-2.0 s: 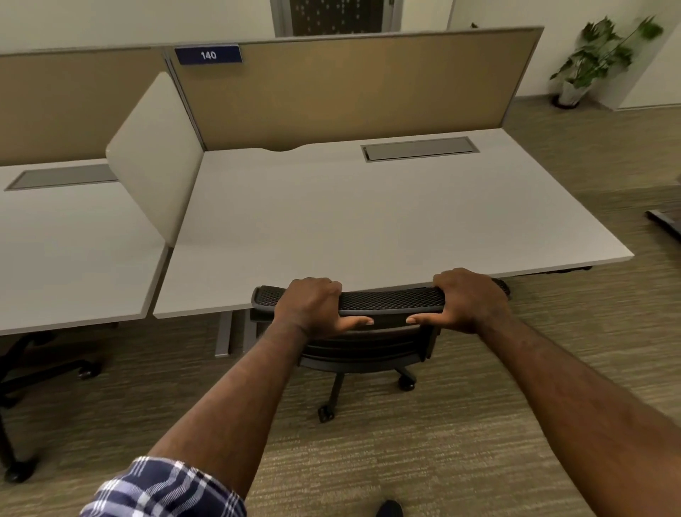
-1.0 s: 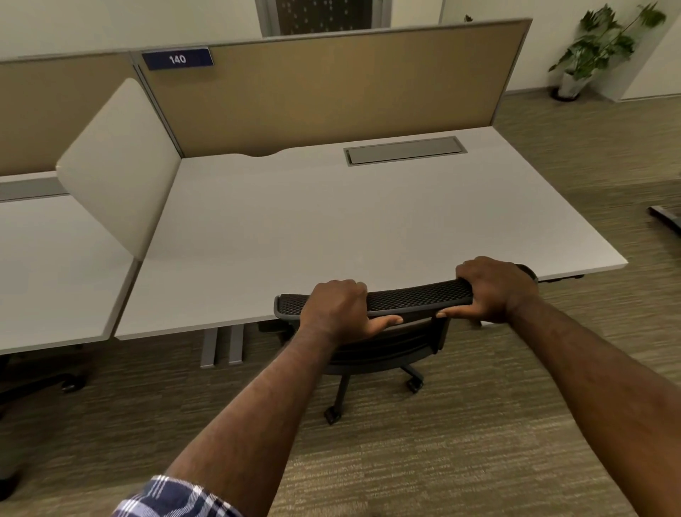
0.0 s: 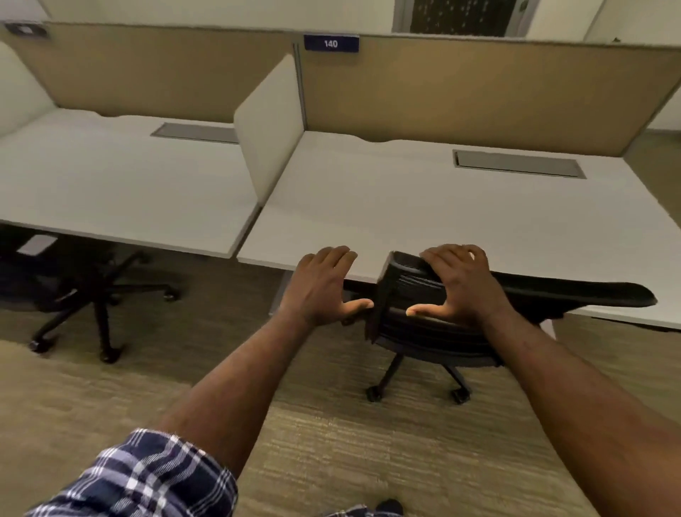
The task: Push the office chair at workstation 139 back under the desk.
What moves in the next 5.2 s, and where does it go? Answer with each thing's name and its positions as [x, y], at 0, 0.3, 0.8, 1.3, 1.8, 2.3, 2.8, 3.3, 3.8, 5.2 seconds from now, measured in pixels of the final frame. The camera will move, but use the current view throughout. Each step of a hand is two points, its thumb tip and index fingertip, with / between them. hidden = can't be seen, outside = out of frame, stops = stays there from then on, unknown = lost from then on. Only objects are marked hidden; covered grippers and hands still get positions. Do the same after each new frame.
black mesh-back office chair: [53, 275] [53, 275] [53, 275] [53, 275] [53, 275] [53, 275] [53, 275] outside outside outside
left hand: [369, 301]/[350, 254] [205, 346]/[181, 300] outside outside outside outside outside outside outside outside
right hand: [406, 307]/[425, 258] [252, 339]/[275, 283] [41, 397]/[56, 340] outside outside outside outside outside outside outside

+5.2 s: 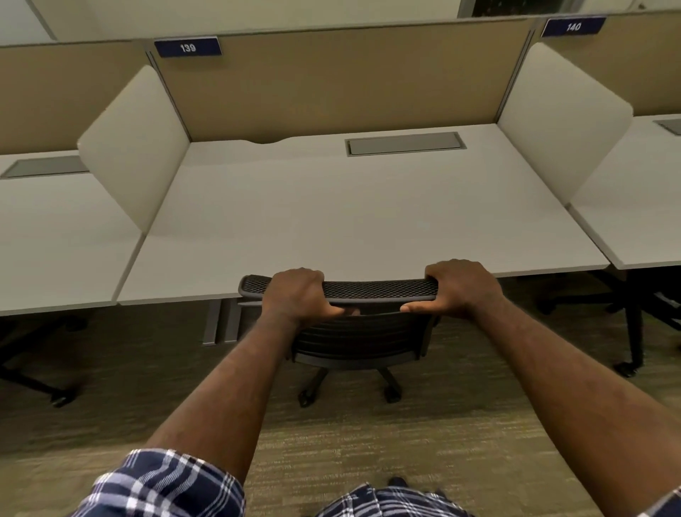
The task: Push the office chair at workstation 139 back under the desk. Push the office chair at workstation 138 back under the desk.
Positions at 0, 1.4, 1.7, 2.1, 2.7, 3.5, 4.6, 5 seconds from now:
black mesh-back office chair: [360, 325] [384, 313] [386, 311] [321, 330] stops
black mesh-back office chair: [21, 346] [21, 346] [21, 346] [21, 346] [21, 346] [21, 346] [21, 346] outside
left hand: [359, 311]/[317, 294] [390, 283]/[355, 270] [374, 293]/[343, 254] [228, 354]/[175, 318] outside outside outside outside
right hand: [404, 308]/[433, 289] [443, 278]/[462, 264] [402, 287]/[398, 256] [241, 339]/[232, 291] outside outside outside outside

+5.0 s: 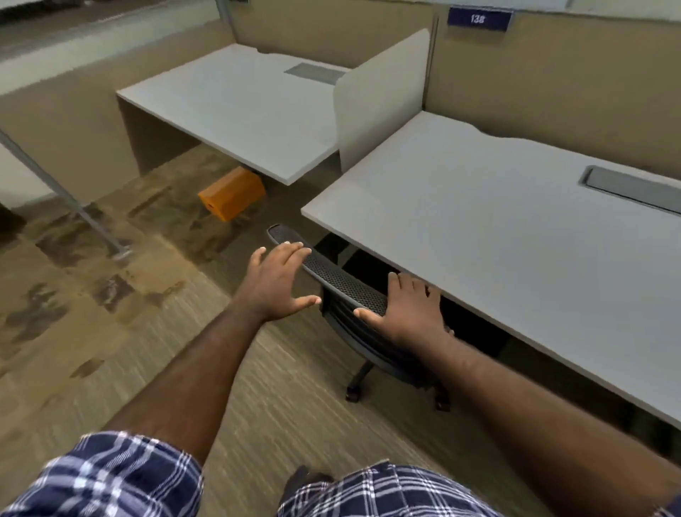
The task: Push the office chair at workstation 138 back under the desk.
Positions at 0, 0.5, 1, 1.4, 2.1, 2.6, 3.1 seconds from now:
black mesh-back office chair: [372, 320] [375, 323] [386, 332] [411, 347] [483, 375] [499, 378] [500, 376]
left hand: [318, 297]/[305, 248] [325, 291]/[324, 264] [346, 298]/[338, 272] [385, 322]/[374, 289] [511, 363]/[476, 318] [564, 373]/[513, 327] [575, 378]/[521, 331]
right hand: [358, 308]/[392, 277] [360, 314]/[407, 319] [380, 324]/[429, 334] [426, 351]/[476, 363] [573, 402]/[621, 407] [635, 411]/[673, 404] [649, 415]/outside

